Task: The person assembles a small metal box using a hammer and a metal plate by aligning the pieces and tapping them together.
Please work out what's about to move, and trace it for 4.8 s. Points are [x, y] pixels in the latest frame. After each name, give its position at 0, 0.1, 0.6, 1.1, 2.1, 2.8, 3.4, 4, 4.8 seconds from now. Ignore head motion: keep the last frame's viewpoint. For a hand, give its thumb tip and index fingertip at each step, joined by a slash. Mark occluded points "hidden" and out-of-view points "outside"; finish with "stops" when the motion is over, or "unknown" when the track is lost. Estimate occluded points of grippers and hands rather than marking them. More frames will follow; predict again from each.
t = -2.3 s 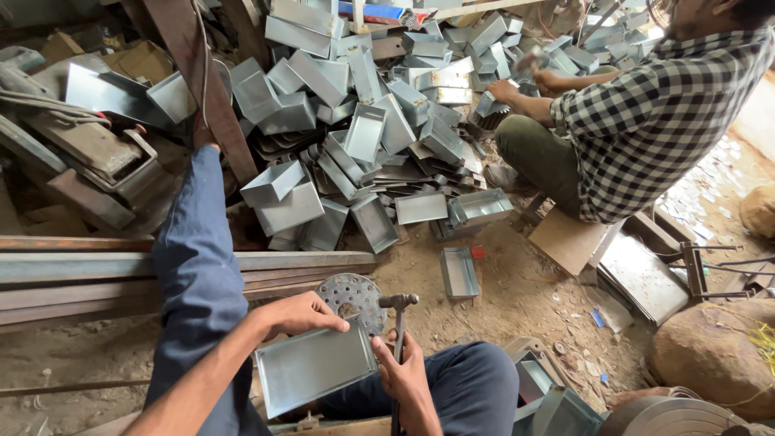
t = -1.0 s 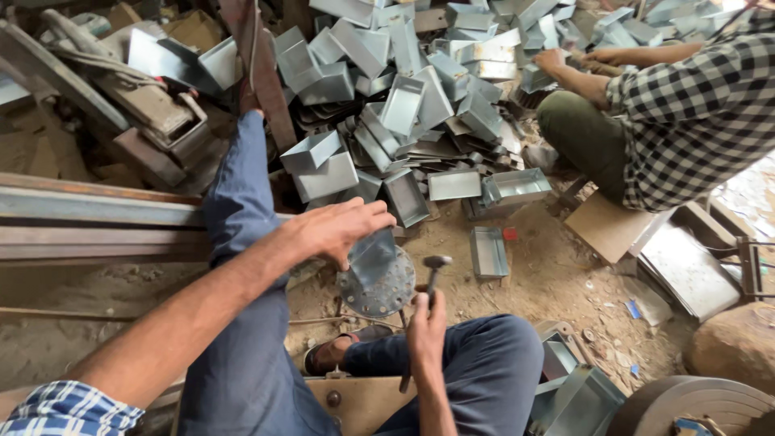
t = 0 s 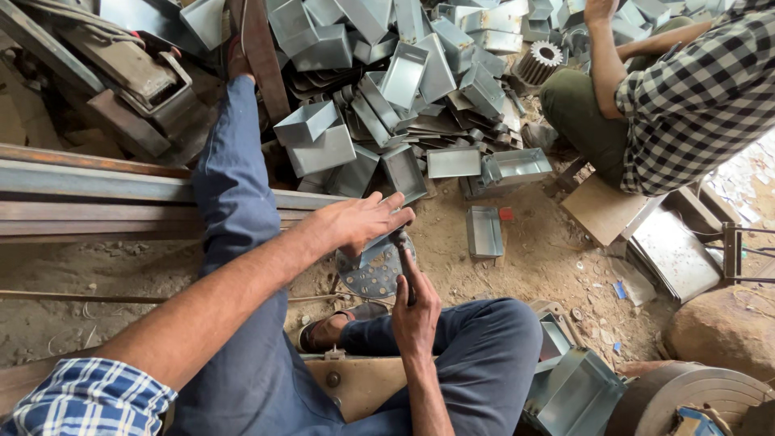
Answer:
small galvanized metal box: [373, 246] [373, 245] [373, 243] [377, 238] [391, 237] [390, 244] [386, 228] [382, 223] [347, 219]
ball-peen hammer: [407, 269] [407, 268] [394, 269] [396, 267] [396, 269] [402, 259] [420, 272] [420, 276] [420, 280]
left hand: [349, 259]/[410, 212] [349, 258]/[411, 211] [349, 251]/[414, 210] [361, 250]/[413, 206] [367, 250]/[416, 203] [366, 251]/[416, 202] [355, 253]/[408, 184] [387, 264]/[371, 194] [340, 201]/[349, 219]
right hand: [401, 277]/[407, 249] [401, 275]/[408, 249] [391, 276]/[394, 249] [391, 280]/[396, 252] [397, 272]/[399, 243] [403, 268]/[406, 238] [413, 279]/[425, 255] [414, 284]/[431, 258] [414, 282]/[430, 259]

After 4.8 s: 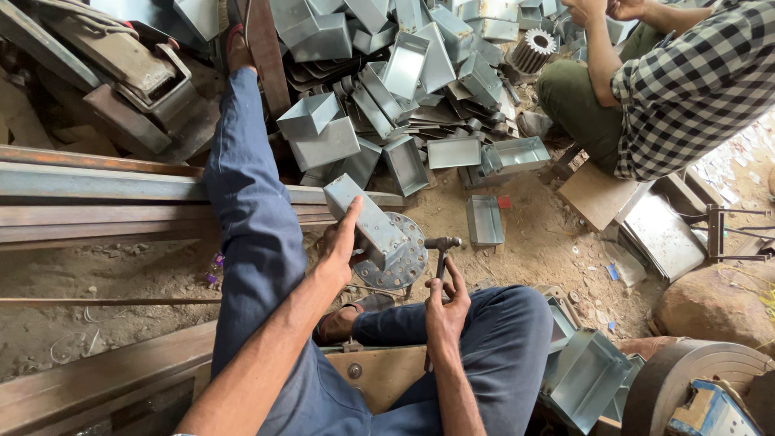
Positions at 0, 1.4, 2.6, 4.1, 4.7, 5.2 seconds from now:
small galvanized metal box: [363, 219] [388, 259] [387, 246] stops
ball-peen hammer: [438, 279] [437, 278] [424, 288] stops
left hand: [358, 201]/[363, 218] [400, 254]/[377, 223] [400, 257]/[379, 225] [400, 258]/[379, 227] [398, 272]/[380, 228] [397, 272]/[380, 228]
right hand: [433, 280]/[448, 257] [432, 279]/[445, 257] [422, 289]/[428, 266] stops

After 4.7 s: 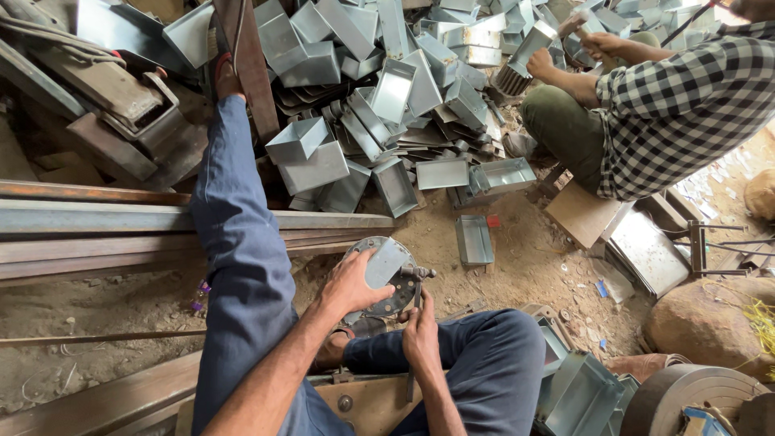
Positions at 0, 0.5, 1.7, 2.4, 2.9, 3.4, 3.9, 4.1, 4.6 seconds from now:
right hand: [416, 309]/[421, 288] [417, 310]/[421, 288] [412, 303]/[440, 281] [420, 296]/[441, 274] [406, 304]/[421, 283] stops

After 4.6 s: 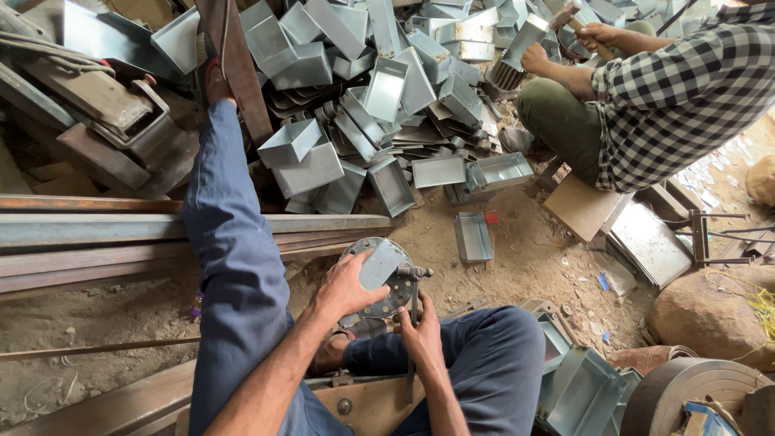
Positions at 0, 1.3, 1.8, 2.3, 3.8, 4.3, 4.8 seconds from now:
right hand: [401, 309]/[419, 289] [401, 313]/[414, 296] [398, 309]/[429, 289] [399, 312]/[427, 290] [405, 308]/[435, 286] [397, 322]/[410, 314] [395, 320]/[407, 314]

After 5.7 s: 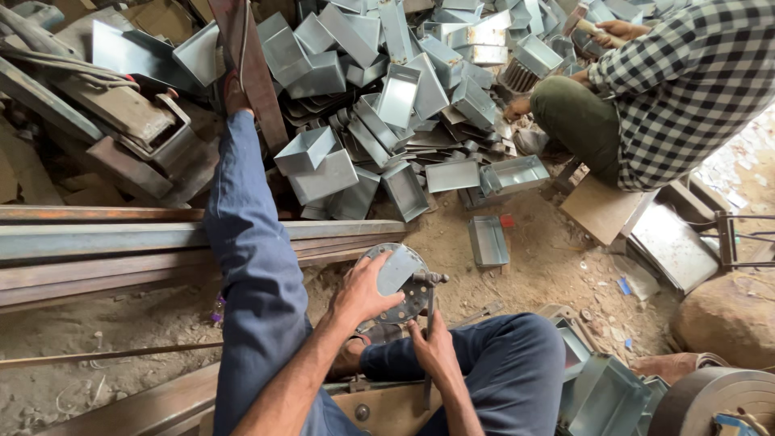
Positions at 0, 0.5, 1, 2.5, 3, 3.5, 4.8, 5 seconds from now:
ball-peen hammer: [430, 316] [429, 313] [431, 315] [447, 248] [461, 280] [450, 307] [455, 311] [457, 310]
left hand: [400, 298]/[386, 249] [401, 295]/[389, 246] [400, 297]/[386, 248] [405, 295]/[390, 248] [412, 289]/[378, 246] [388, 269]/[372, 250] [394, 256]/[359, 234] [384, 251]/[352, 221]
right hand: [410, 320]/[423, 310] [411, 318]/[423, 310] [411, 317]/[425, 310] [441, 271]/[445, 272] [451, 289]/[446, 296] [444, 312]/[437, 324] [450, 311]/[439, 327] [454, 312]/[440, 322]

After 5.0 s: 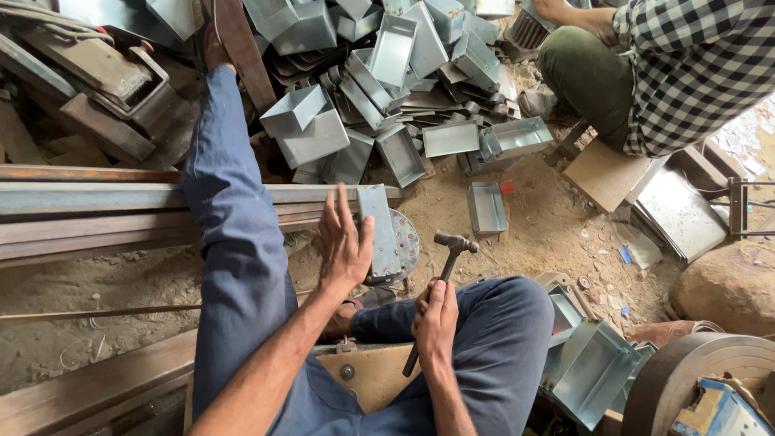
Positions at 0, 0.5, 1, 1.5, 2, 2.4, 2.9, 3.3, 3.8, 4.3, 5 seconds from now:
small galvanized metal box: [379, 231] [370, 231] [379, 231] [372, 233] [375, 233] [345, 214] [372, 225] [372, 218] [389, 234] [372, 244] [382, 247]
ball-peen hammer: [443, 280] [440, 277] [453, 282] [432, 281] [451, 293] [446, 293] [438, 295] [437, 293] [435, 293] [465, 238] [430, 227]
left hand: [370, 221]/[337, 190] [387, 237]/[350, 190] [387, 226]/[311, 216] [380, 228]/[374, 243] [364, 219]/[362, 231] [367, 228]/[316, 186] [395, 255]/[352, 190] [391, 248]/[391, 216] [398, 265]/[391, 214] [367, 286]/[369, 210] [374, 284]/[374, 214]
right hand: [440, 282]/[426, 293] [433, 283]/[424, 287] [439, 288]/[437, 289] [433, 288]/[432, 293] [447, 294]/[437, 293] [443, 295]/[430, 294] [444, 294]/[428, 295] [434, 294]/[423, 294] [433, 294]/[419, 297] [464, 263]/[460, 272] [417, 242]/[420, 245]

